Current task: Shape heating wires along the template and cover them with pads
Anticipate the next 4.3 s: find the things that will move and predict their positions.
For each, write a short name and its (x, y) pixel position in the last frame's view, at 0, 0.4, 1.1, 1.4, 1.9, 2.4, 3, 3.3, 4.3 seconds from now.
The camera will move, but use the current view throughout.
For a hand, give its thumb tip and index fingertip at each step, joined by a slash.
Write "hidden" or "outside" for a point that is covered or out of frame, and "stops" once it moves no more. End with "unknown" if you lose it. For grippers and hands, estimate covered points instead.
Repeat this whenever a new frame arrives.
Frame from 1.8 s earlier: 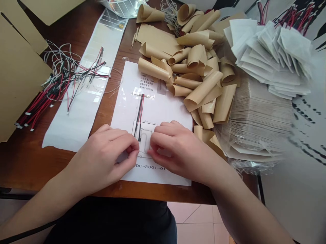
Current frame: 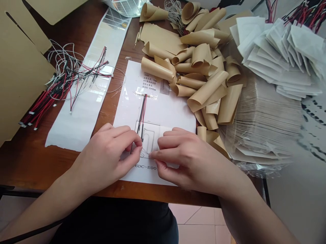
heating wire with red and black leads: (142, 132) (142, 131) (142, 129) (142, 127) (143, 119) stops
left hand: (136, 144)/(137, 149) (139, 143)/(138, 150) (141, 142)/(141, 147) (143, 141)/(144, 143) (146, 137)/(150, 137) (149, 135)/(152, 136) (147, 135)/(151, 135) (147, 135)/(153, 135) (148, 133)/(152, 131)
right hand: (156, 157)/(157, 169) (156, 156)/(159, 170) (156, 156)/(161, 170) (156, 156)/(160, 169) (156, 156)/(162, 170) (156, 154)/(155, 165) (156, 152)/(157, 164) (158, 147)/(164, 160) (155, 153)/(149, 162)

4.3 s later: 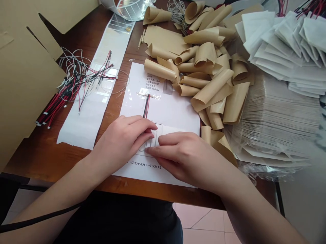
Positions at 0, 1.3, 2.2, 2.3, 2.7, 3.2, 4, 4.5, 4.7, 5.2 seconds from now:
heating wire with red and black leads: (146, 117) (145, 116) (145, 130) stops
left hand: (150, 132)/(154, 130) (149, 130)/(154, 129) (142, 132)/(149, 127) (140, 138)/(145, 136) (143, 143)/(143, 141) (142, 143)/(144, 137) (141, 144)/(144, 139) (140, 144)/(146, 143) (142, 144)/(146, 144) (142, 145)/(144, 142)
right hand: (157, 151)/(151, 160) (155, 154)/(151, 162) (155, 137)/(155, 142) (154, 136)/(155, 143) (155, 137)/(156, 141) (154, 135)/(155, 140) (155, 135)/(155, 139) (154, 134)/(156, 140) stops

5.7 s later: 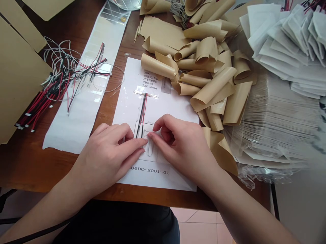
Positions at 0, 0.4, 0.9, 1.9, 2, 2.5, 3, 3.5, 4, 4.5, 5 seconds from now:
left hand: (139, 147)/(145, 142) (139, 147)/(149, 136) (139, 146)/(146, 136) (139, 149)/(149, 142) (138, 149)/(149, 140) (139, 150)/(149, 141) (140, 150)/(148, 145) (145, 152)/(150, 137) (141, 146)/(149, 139) (137, 146)/(148, 139) (137, 147)/(145, 136)
right hand: (154, 133)/(157, 135) (156, 137)/(155, 136) (154, 146)/(153, 142) (156, 148)/(157, 145) (155, 149)/(157, 145) (152, 151)/(156, 145) (159, 147)/(159, 143) (162, 133)/(166, 136) (155, 136)/(166, 148) (153, 136)/(167, 150) (158, 130)/(172, 148)

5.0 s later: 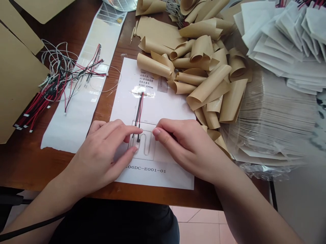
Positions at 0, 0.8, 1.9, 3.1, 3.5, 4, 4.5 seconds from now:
left hand: (133, 146)/(141, 135) (156, 168)/(166, 165) (160, 170)/(163, 176) (84, 110)/(70, 90) (88, 111)/(72, 88) (90, 126)/(78, 111) (90, 125)/(78, 111)
right hand: (153, 128)/(167, 147) (162, 109)/(168, 133) (181, 91)/(187, 107) (167, 112)/(163, 120) (153, 116)/(150, 123) (100, 109)/(102, 113) (104, 106)/(104, 112)

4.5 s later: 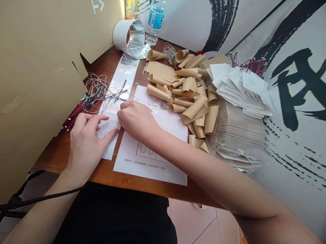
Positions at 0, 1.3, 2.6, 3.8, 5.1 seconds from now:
small silver foil tape piece: hidden hidden (116, 116) (115, 121) (145, 134)
left hand: (114, 128)/(107, 117) (116, 132)/(110, 119) (114, 117)/(114, 119) (112, 120)/(110, 126) (139, 136)/(140, 138)
right hand: (125, 116)/(123, 120) (129, 121)/(124, 120) (119, 119)/(116, 117) (122, 123)/(119, 128) (143, 129)/(148, 138)

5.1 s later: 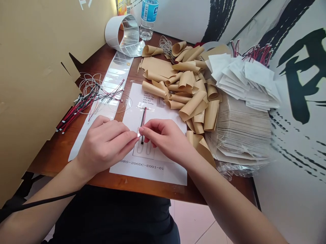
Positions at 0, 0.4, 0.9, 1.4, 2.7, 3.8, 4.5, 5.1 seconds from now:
heating wire with red and black leads: (143, 136) (143, 136) (143, 136) (143, 136) (142, 139) (141, 138) (142, 140) (143, 118)
small silver foil tape piece: (139, 134) (141, 136) (140, 139) (139, 138) (138, 141) stops
left hand: (133, 137)/(134, 139) (135, 139)/(140, 139) (134, 140)/(138, 144) (135, 139)/(138, 142) (134, 147)/(134, 145) (134, 146)/(132, 145) (134, 146)/(134, 145) (130, 146)/(136, 147)
right hand: (136, 129)/(143, 139) (138, 130)/(143, 139) (143, 124)/(147, 135) (138, 136)/(143, 140) (142, 135)/(142, 141) (143, 137)/(144, 142) (145, 139)/(143, 143) (140, 136)/(144, 140)

